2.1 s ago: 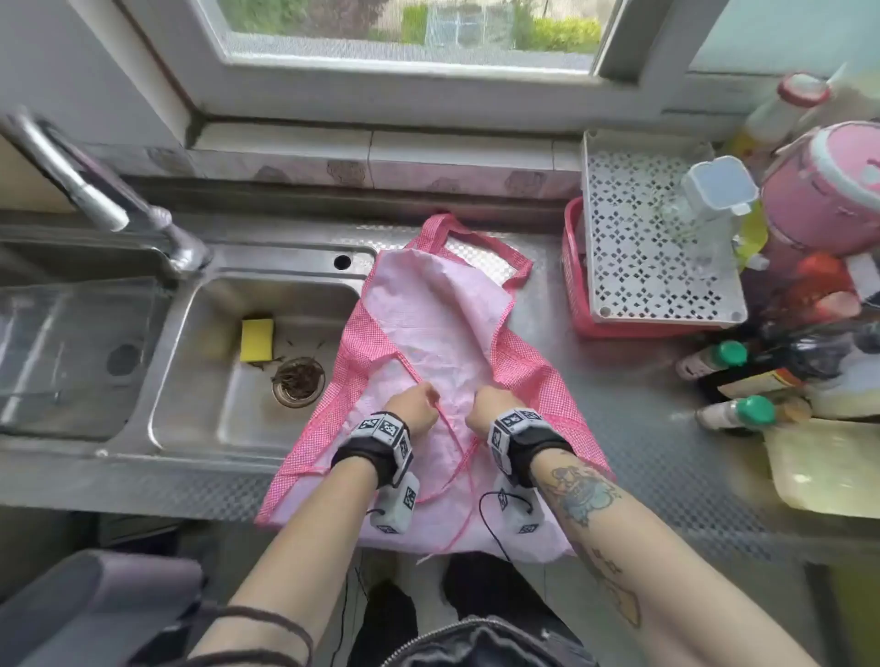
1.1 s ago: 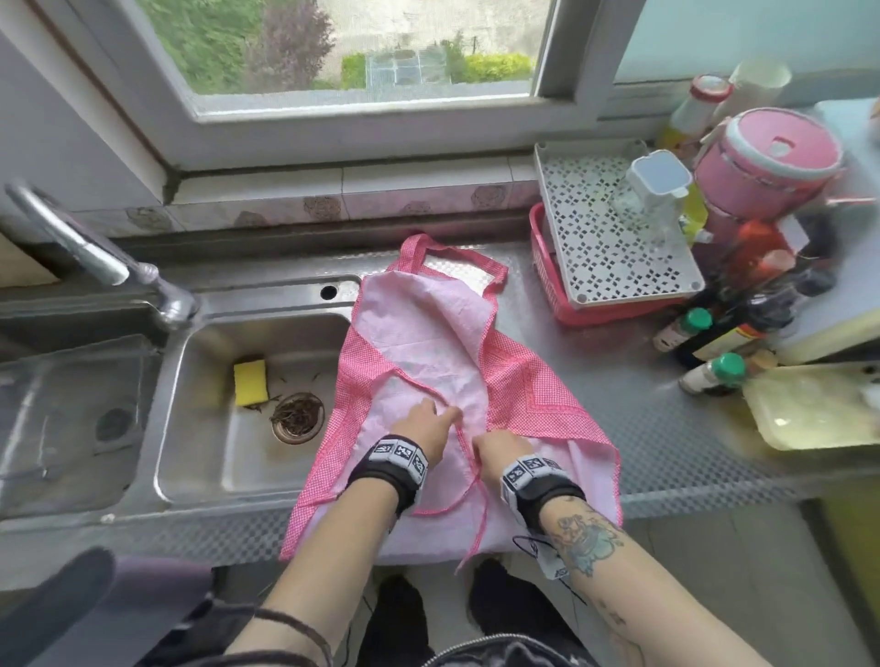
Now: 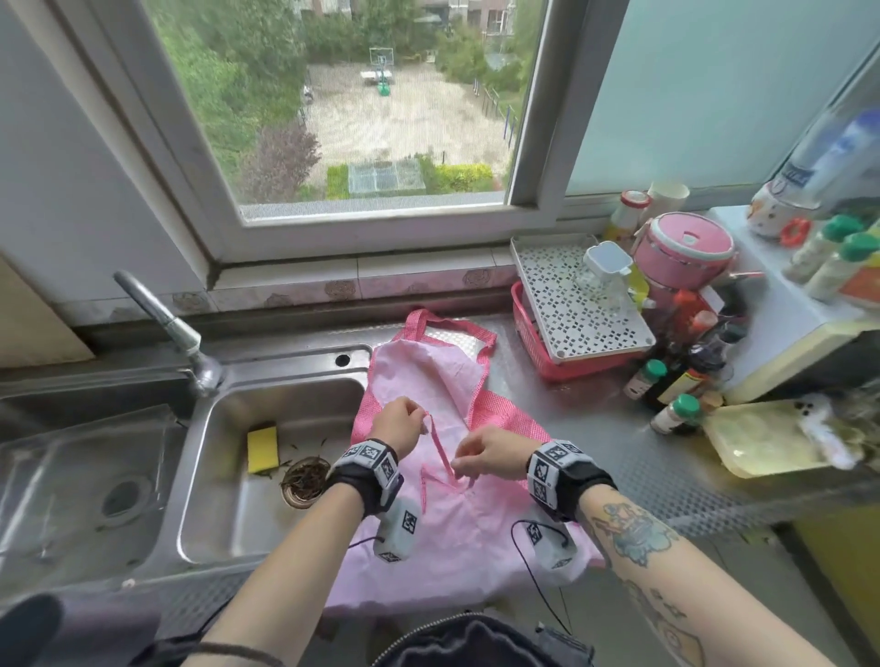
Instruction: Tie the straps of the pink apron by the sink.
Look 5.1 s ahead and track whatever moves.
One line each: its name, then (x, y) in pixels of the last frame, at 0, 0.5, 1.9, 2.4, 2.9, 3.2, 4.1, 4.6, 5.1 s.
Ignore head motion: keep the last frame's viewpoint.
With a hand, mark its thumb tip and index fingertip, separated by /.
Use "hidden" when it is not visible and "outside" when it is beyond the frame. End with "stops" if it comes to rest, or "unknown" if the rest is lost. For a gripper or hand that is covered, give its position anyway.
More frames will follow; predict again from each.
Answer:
left hand: (419, 409)/(425, 419) (453, 437)/(459, 437) (379, 424)/(360, 434) (365, 466)/(365, 466) (431, 458)/(425, 470) (410, 386)/(419, 402) (444, 407)/(445, 406) (440, 413)/(437, 424) (439, 423)/(431, 413)
right hand: (451, 463)/(455, 474) (451, 425)/(445, 409) (530, 445)/(515, 451) (489, 451)/(485, 458) (497, 457)/(500, 460) (487, 397)/(478, 398) (443, 414)/(439, 401) (451, 407)/(450, 410) (439, 418)/(445, 432)

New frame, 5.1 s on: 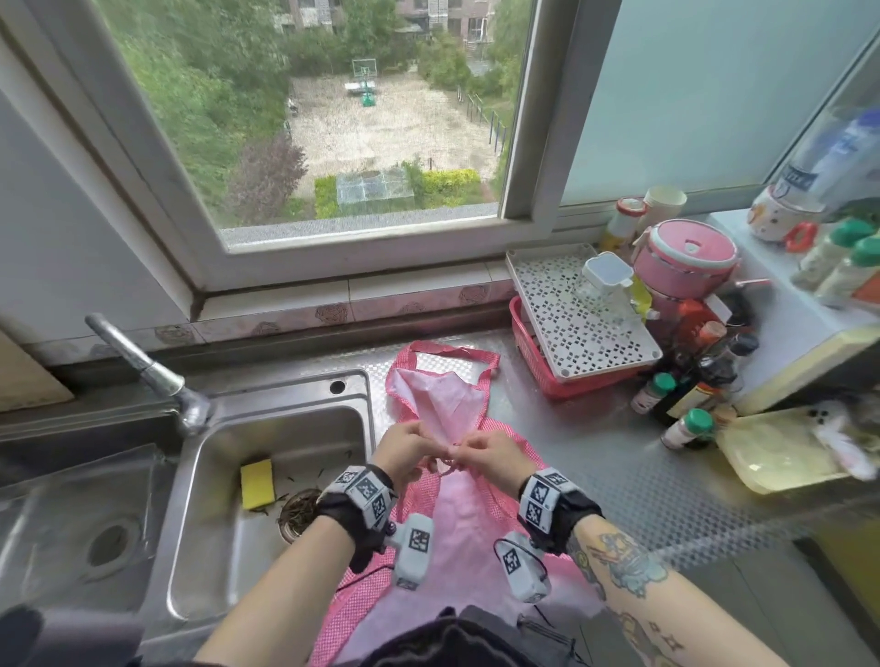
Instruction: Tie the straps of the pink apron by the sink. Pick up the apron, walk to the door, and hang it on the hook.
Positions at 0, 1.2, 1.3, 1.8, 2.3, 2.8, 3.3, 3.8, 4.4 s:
pink checkered apron: (457, 512) (442, 497) (436, 498) (428, 488) (462, 547) outside outside hidden hidden
left hand: (442, 458)/(434, 449) (376, 461)/(381, 463) (364, 464)/(370, 466) (360, 403)/(367, 400) (523, 421)/(520, 390) outside unknown
right hand: (442, 454)/(449, 468) (376, 381)/(393, 367) (379, 376)/(389, 372) (388, 370)/(391, 358) (516, 414)/(500, 400) outside unknown

